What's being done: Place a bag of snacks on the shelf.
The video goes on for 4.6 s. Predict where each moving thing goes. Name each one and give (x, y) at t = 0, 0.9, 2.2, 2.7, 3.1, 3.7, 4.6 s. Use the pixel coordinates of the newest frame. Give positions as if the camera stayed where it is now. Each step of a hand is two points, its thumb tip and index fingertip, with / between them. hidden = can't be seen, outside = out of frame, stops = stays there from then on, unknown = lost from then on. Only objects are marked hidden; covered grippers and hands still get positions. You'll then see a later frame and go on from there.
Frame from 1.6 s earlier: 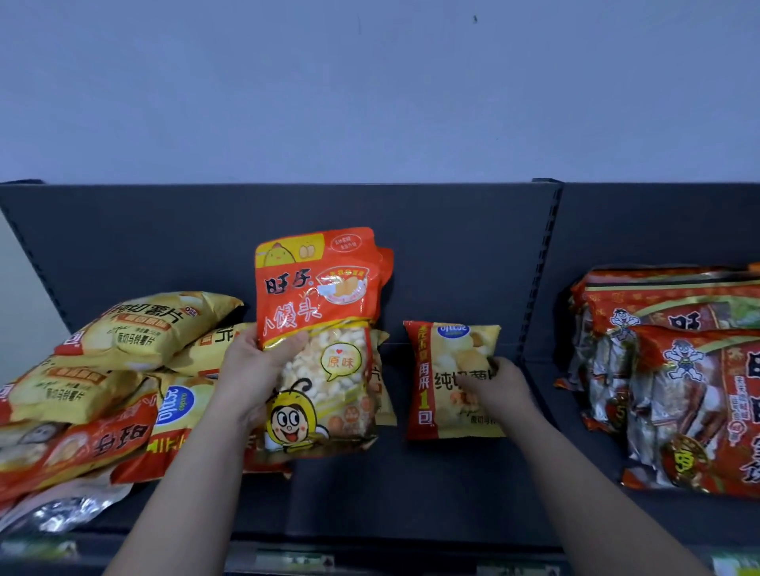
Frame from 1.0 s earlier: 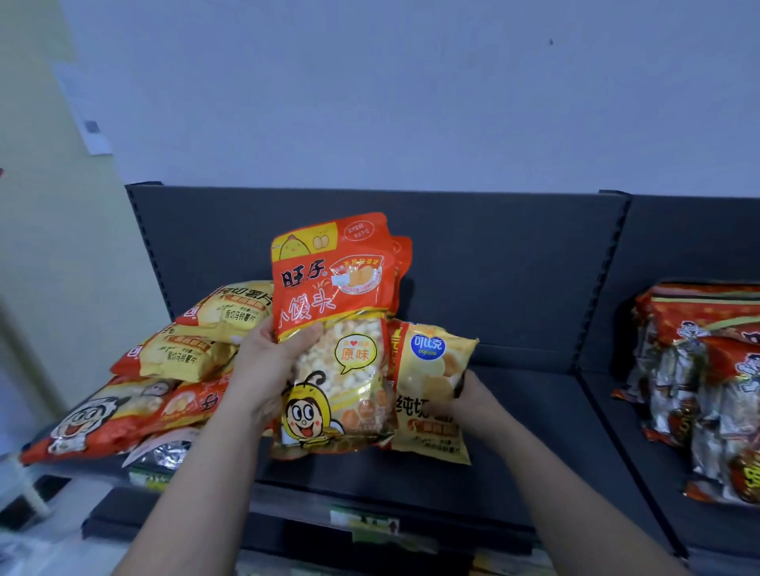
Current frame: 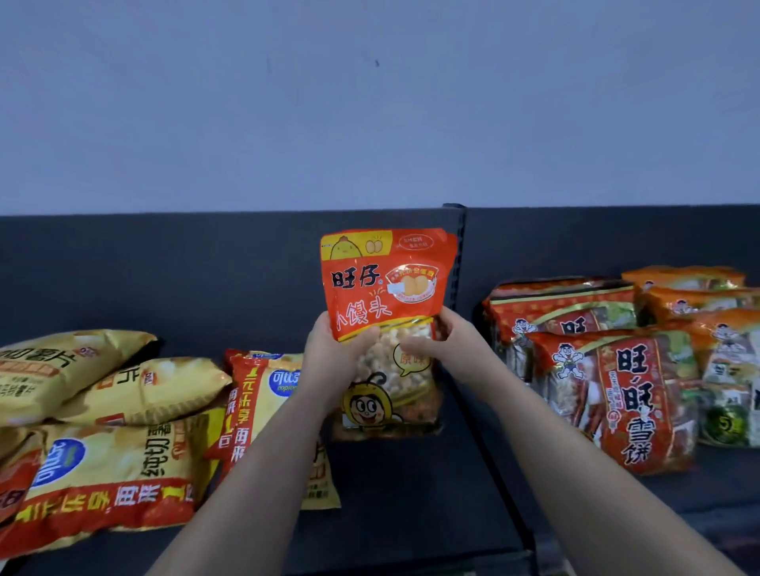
red Wangzai snack bags with bee cartoon: (386, 327) (401, 343) (412, 339) stops
yellow Copico chip bag: (279, 428) (279, 428) (279, 428) (279, 460) (300, 488) stops
yellow Copico chip bag: (249, 362) (249, 362) (249, 362) (249, 362) (249, 362) (260, 335) (288, 355)
left hand: (379, 325)/(359, 313) (384, 387)/(372, 371) (287, 374)/(270, 350) (259, 421)/(243, 414) (259, 391)/(243, 413) (271, 355)/(263, 369) (271, 370)/(262, 358)
right hand: (398, 342)/(405, 313) (423, 368)/(428, 350) (370, 380)/(378, 367) (302, 414)/(310, 416) (319, 371)/(350, 364) (287, 357)/(300, 365) (317, 358)/(345, 343)

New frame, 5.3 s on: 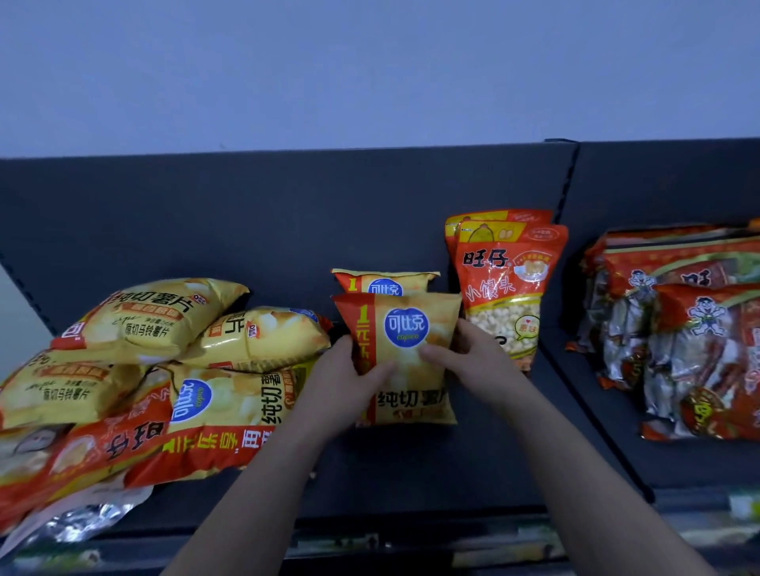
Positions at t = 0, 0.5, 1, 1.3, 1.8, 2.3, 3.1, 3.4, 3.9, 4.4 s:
yellow Copico chip bag: (400, 356) (389, 348) (386, 321) stops
yellow Copico chip bag: (152, 318) (152, 318) (152, 318) (168, 314) (173, 317) (277, 296) (391, 384) (394, 391) stops
yellow Copico chip bag: (69, 390) (69, 390) (69, 390) (69, 390) (69, 390) (69, 390) (69, 390) (69, 390) (69, 390) (82, 372)
left hand: (393, 358)/(378, 346) (374, 352)/(360, 332) (260, 316)/(243, 295) (129, 317)/(80, 323) (108, 300)/(98, 325) (216, 313)/(191, 316) (379, 438)/(352, 396) (374, 429)/(327, 386) (135, 386)/(102, 362) (10, 378)/outside
right hand: (419, 348)/(425, 330) (405, 343)/(436, 312) (333, 323)/(347, 292) (231, 315)/(246, 295) (166, 315)/(178, 325) (304, 359)/(306, 313) (420, 455)/(443, 425) (438, 425)/(460, 390) (260, 372)/(283, 321) (73, 374)/(106, 381)

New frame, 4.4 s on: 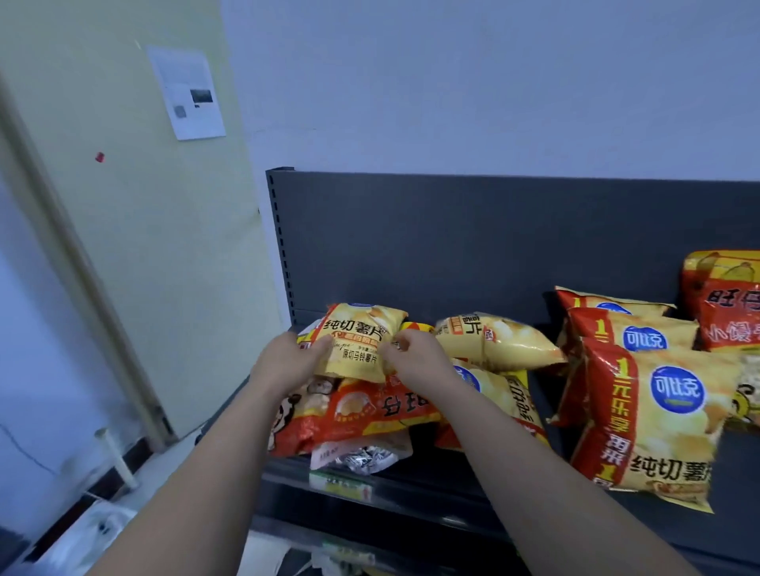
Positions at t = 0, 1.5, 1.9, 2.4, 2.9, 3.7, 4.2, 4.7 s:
yellow Copico chip bag: (354, 340) (380, 327) stops
red Wangzai snack bag with cow cartoon: (303, 416) (280, 414) (254, 425) (204, 426) (419, 324) outside outside (755, 373)
left hand: (328, 334)/(307, 352) (288, 404)/(267, 417) (250, 402)/(235, 424) (186, 391)/(188, 410) (399, 357)/(375, 317) outside (752, 443)/(721, 385) (747, 438)/(714, 386)
right hand: (381, 339)/(391, 350) (307, 407)/(316, 424) (314, 395)/(318, 401) (254, 381)/(280, 399) (452, 348)/(472, 319) outside outside outside

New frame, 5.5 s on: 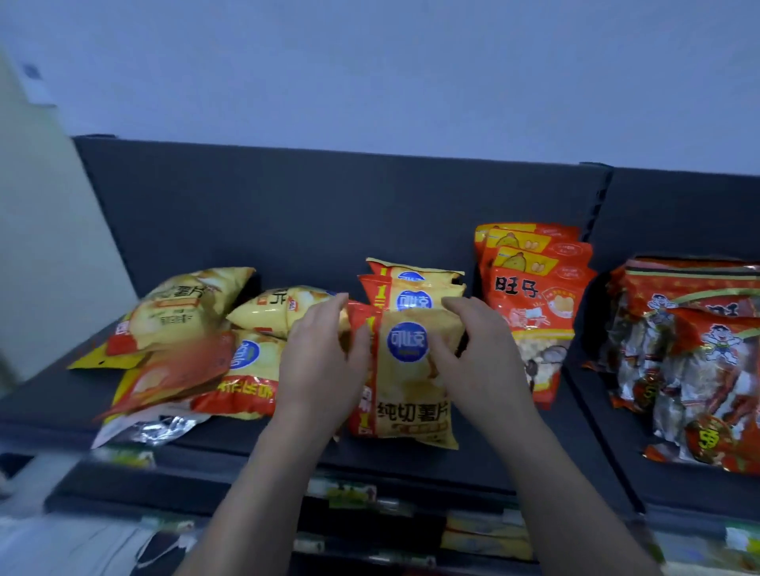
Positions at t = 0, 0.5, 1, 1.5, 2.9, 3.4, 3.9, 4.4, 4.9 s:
yellow Copico chip bag: (180, 309) (180, 309) (202, 301) (201, 284) (188, 324) (189, 336) stops
red Wangzai snack bag with cow cartoon: (172, 371) (172, 371) (183, 361) (174, 302) (190, 267) (227, 245) (276, 217) (519, 233) (530, 348)
left hand: (366, 320)/(345, 286) (138, 356)/(94, 319) (146, 326)/(140, 289) (127, 296)/(135, 279) (157, 362)/(135, 302) (129, 303)/(154, 244) (216, 260)/(241, 254) (482, 258)/(477, 254) (517, 374)/(488, 338)
right hand: (430, 329)/(438, 300) (210, 355)/(232, 336) (196, 358)/(188, 355) (194, 273)/(177, 267) (213, 219)/(198, 217) unknown

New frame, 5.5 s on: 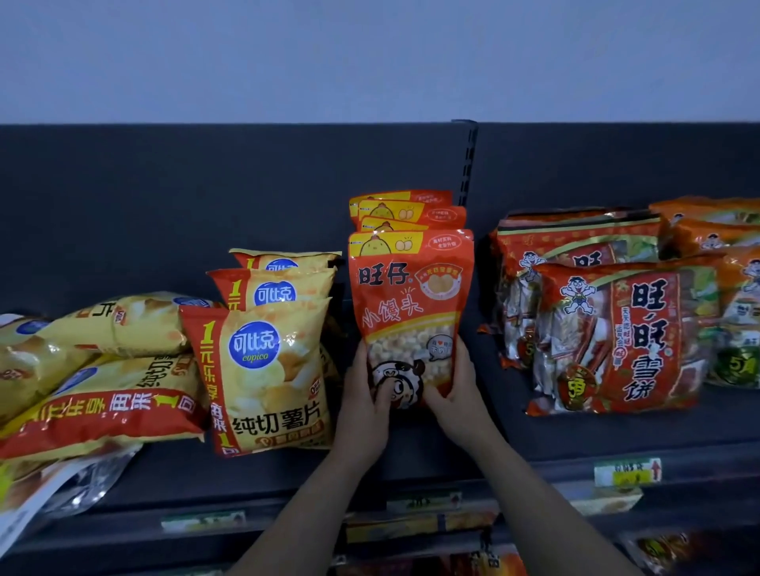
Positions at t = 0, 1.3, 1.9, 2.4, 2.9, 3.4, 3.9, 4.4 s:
yellow Copico chip bag: (33, 362) (33, 362) (20, 367) (18, 372) outside outside outside outside
yellow Copico chip bag: (133, 324) (133, 324) (133, 324) (133, 324) (133, 324) (133, 324) (116, 339) (55, 336)
yellow Copico chip bag: (107, 404) (107, 404) (112, 401) (138, 404) (95, 411) (34, 424) (52, 419) outside
flat yellow and white walnut pouch: hidden hidden hidden hidden (31, 408) (31, 408) (42, 413) outside
flat yellow and white walnut pouch: (53, 487) (53, 487) (53, 487) (53, 487) (53, 487) outside outside outside
left hand: (390, 376)/(366, 334) (76, 388)/(38, 348) outside outside outside outside outside outside
right hand: (422, 384)/(447, 330) (156, 373)/(161, 322) (18, 443)/(73, 354) (22, 461)/(82, 363) outside/(47, 373) outside/(16, 373) (72, 355)/(185, 342) outside/(117, 354)

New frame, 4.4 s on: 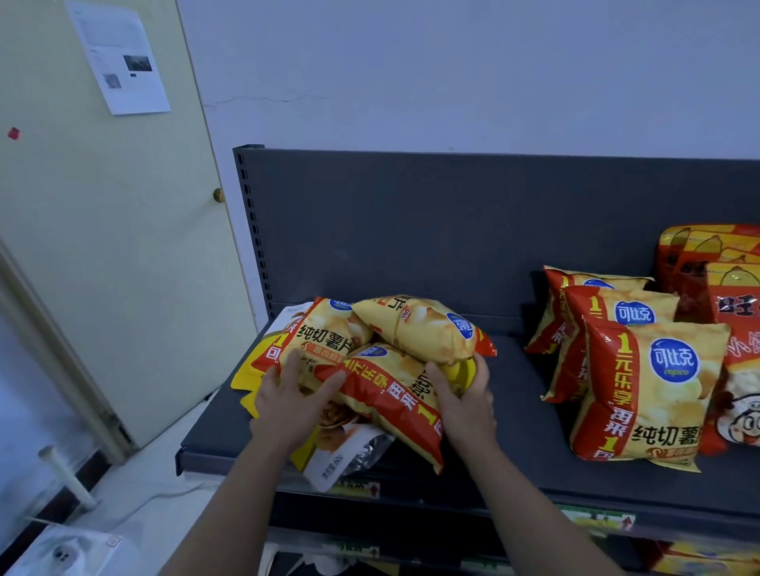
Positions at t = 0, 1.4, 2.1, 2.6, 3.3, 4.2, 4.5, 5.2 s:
yellow Copico chip bag: (315, 341) (292, 338) stops
yellow Copico chip bag: (422, 328) (418, 318) (446, 317) (454, 325) (400, 302) (484, 307) stops
flat yellow and white walnut pouch: (461, 374) (485, 372) (485, 372) (474, 383) (466, 392) (467, 423) stops
flat yellow and white walnut pouch: (332, 442) (260, 405) stops
left hand: (343, 372)/(297, 347) (414, 306)/(394, 284) (447, 296)/(432, 267) (463, 300)/(440, 287) (396, 288)/(366, 277) (477, 300)/(453, 281) (479, 307)/(453, 280) (410, 341)/(364, 312)
right hand: (431, 363)/(472, 350) (461, 320)/(450, 322) (468, 325)/(492, 271) (477, 312)/(458, 321) (492, 367)/(501, 349) (499, 316)/(506, 299) (496, 315)/(504, 297) (465, 380)/(480, 357)

